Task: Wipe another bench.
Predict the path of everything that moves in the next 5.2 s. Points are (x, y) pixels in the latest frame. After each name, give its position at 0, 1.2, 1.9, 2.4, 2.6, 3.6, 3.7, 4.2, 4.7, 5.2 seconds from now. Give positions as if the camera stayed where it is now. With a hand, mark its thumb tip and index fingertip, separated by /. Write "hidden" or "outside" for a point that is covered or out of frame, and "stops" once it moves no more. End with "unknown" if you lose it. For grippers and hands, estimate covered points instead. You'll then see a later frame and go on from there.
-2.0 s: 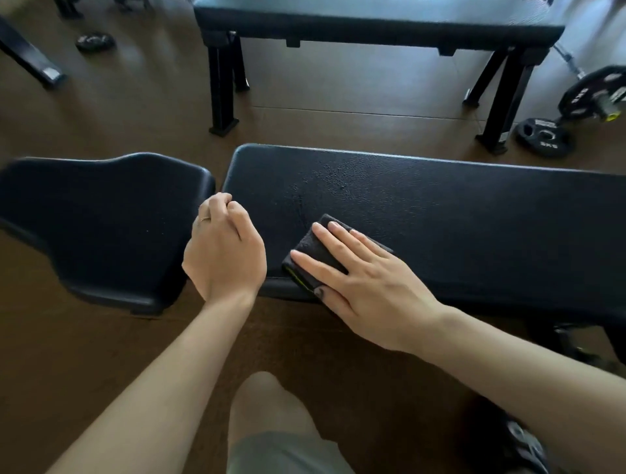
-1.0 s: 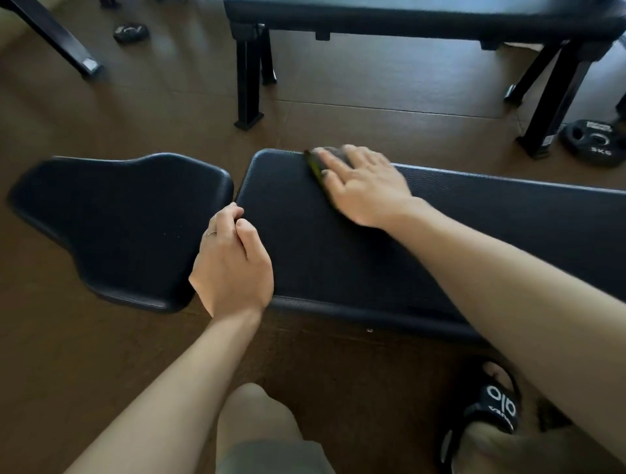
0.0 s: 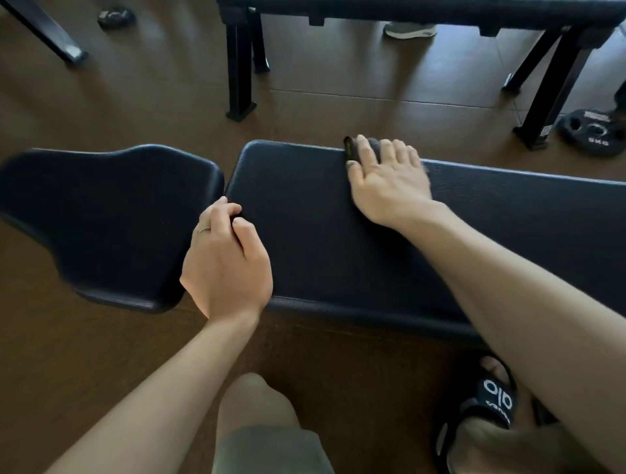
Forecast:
dark gray and yellow cleaning cloth: (372, 152) (270, 251) (322, 185) (348, 151) (305, 146) (213, 256) (222, 265) (219, 253) (129, 179) (92, 184)
left hand: (231, 220)/(237, 208) (182, 244)/(199, 230) (170, 251)/(188, 234) (179, 248)/(193, 232) (183, 251)/(195, 233) (139, 282)/(109, 256) (146, 283)/(109, 253) (147, 282)/(107, 253) (146, 277)/(105, 250) (145, 276)/(102, 251)
right hand: (355, 162)/(364, 136) (264, 282)/(239, 243) (210, 187)/(214, 190) (345, 149)/(351, 150) (279, 149)/(290, 142) (209, 295)/(191, 275) (253, 301)/(204, 282) (204, 289)/(201, 284) (122, 161)/(117, 160) (84, 199)/(81, 165)

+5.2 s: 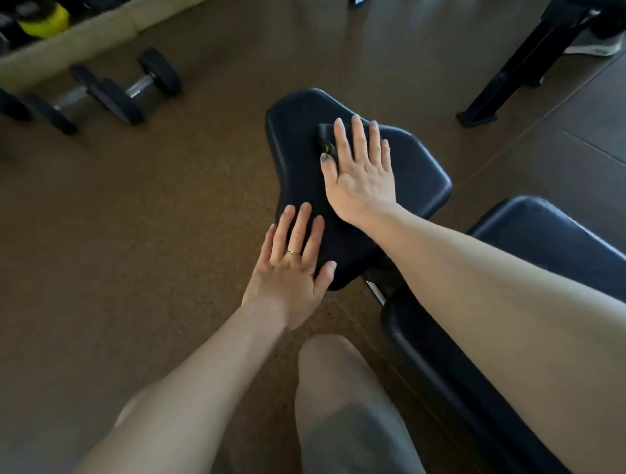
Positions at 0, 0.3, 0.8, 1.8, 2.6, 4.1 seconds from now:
dark gray and yellow cleaning cloth: (340, 145) (346, 124) (306, 152) (303, 102) (298, 131) (409, 136)
left hand: (331, 255)/(315, 212) (330, 260)/(317, 213) (277, 85)/(280, 74) (279, 75)/(315, 94) (283, 62)/(311, 89) (304, 79)/(316, 83)
right hand: (328, 155)/(343, 122) (334, 133)/(349, 103) (292, 163)/(307, 131) (289, 108)/(312, 81) (286, 137)/(304, 106) (403, 135)/(426, 124)

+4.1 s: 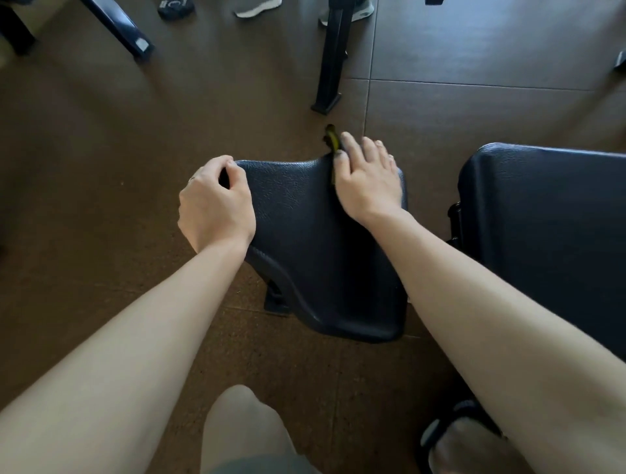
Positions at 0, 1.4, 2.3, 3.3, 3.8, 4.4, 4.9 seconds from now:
dark gray and yellow cleaning cloth: (342, 151) (299, 260) (312, 287) (285, 226) (239, 212) (373, 204) (378, 216)
left hand: (221, 160)/(228, 155) (220, 162)/(228, 153) (217, 164)/(229, 159) (186, 171)/(222, 170) (181, 177)/(221, 177) (187, 177)/(219, 171) (193, 183)/(217, 172)
right hand: (342, 154)/(346, 134) (288, 292)/(288, 244) (310, 321)/(301, 271) (277, 243)/(279, 197) (238, 232)/(229, 190) (365, 215)/(381, 188) (372, 226)/(397, 204)

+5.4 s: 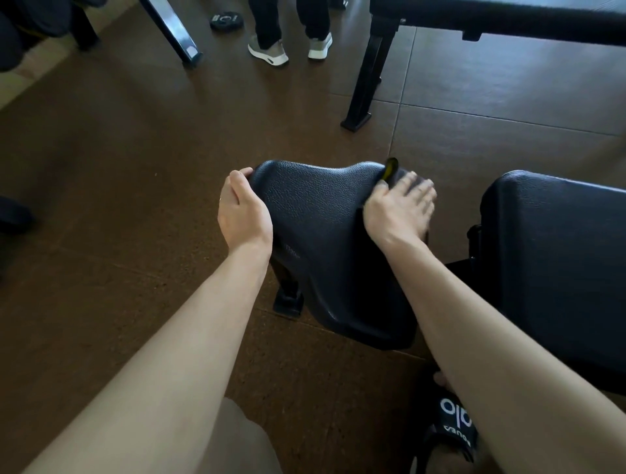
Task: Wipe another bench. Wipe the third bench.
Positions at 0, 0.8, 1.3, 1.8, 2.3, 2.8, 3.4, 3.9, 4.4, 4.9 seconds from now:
dark gray and yellow cleaning cloth: (399, 181) (291, 175) (424, 21) hidden hidden hidden outside outside outside outside
left hand: (233, 177)/(254, 169) (239, 166)/(255, 167) outside unknown
right hand: (386, 183)/(415, 177) (295, 181)/(296, 155) outside unknown

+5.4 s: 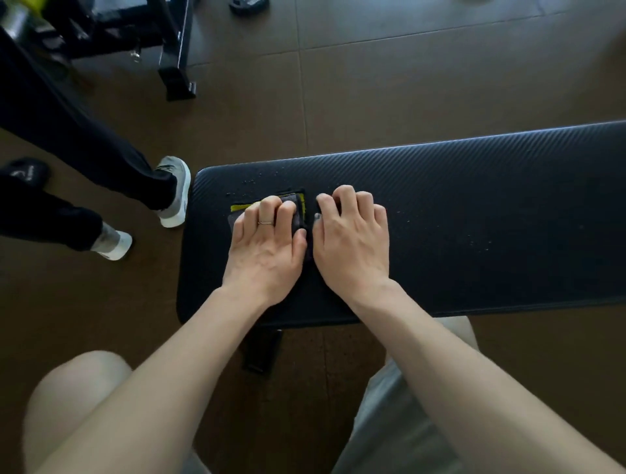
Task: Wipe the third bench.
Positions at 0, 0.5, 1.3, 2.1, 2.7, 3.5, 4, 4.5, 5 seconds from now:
dark gray and yellow cleaning cloth: (269, 215) (265, 184) (251, 233) (228, 178) (204, 203) (214, 249) (317, 244) (325, 211) (326, 208)
left hand: (299, 231)/(288, 208) (290, 199)/(279, 181) (270, 237)/(263, 196) (228, 176)/(218, 151) (202, 204)/(180, 183) (217, 254)/(195, 224) (339, 267)/(338, 223) (340, 221)/(343, 182) (342, 215)/(340, 177)
right hand: (323, 217)/(327, 204) (325, 197)/(329, 193) (327, 199)/(332, 194) (327, 196)/(335, 190) (327, 200)/(335, 193) (334, 200)/(334, 191) (386, 187)/(387, 169) (388, 185)/(388, 171) (395, 188)/(393, 171)

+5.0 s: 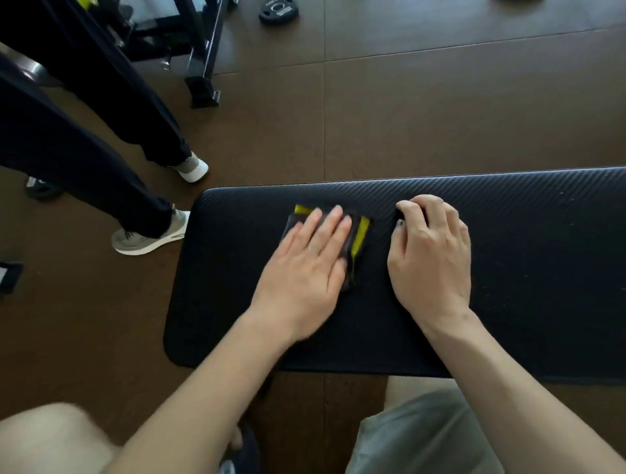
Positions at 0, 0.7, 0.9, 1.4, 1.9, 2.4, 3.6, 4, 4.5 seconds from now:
dark gray and yellow cleaning cloth: (328, 242) (323, 244) (343, 218) (388, 241) (373, 327) (422, 347) (437, 207) (471, 215) (517, 270)
left hand: (344, 251)/(345, 209) (343, 255)/(347, 209) (366, 241)/(368, 198) (408, 262)/(419, 219) (399, 359)/(398, 303) (449, 371)/(438, 315) (465, 232)/(456, 189) (497, 236)/(498, 192) (552, 295)/(558, 241)
right hand: (406, 224)/(405, 205) (412, 232)/(413, 213) (457, 267)/(468, 247) (463, 259)/(474, 243) (482, 271)/(487, 247) (517, 278)/(516, 251) (527, 264)/(533, 231) (559, 261)/(551, 243) outside

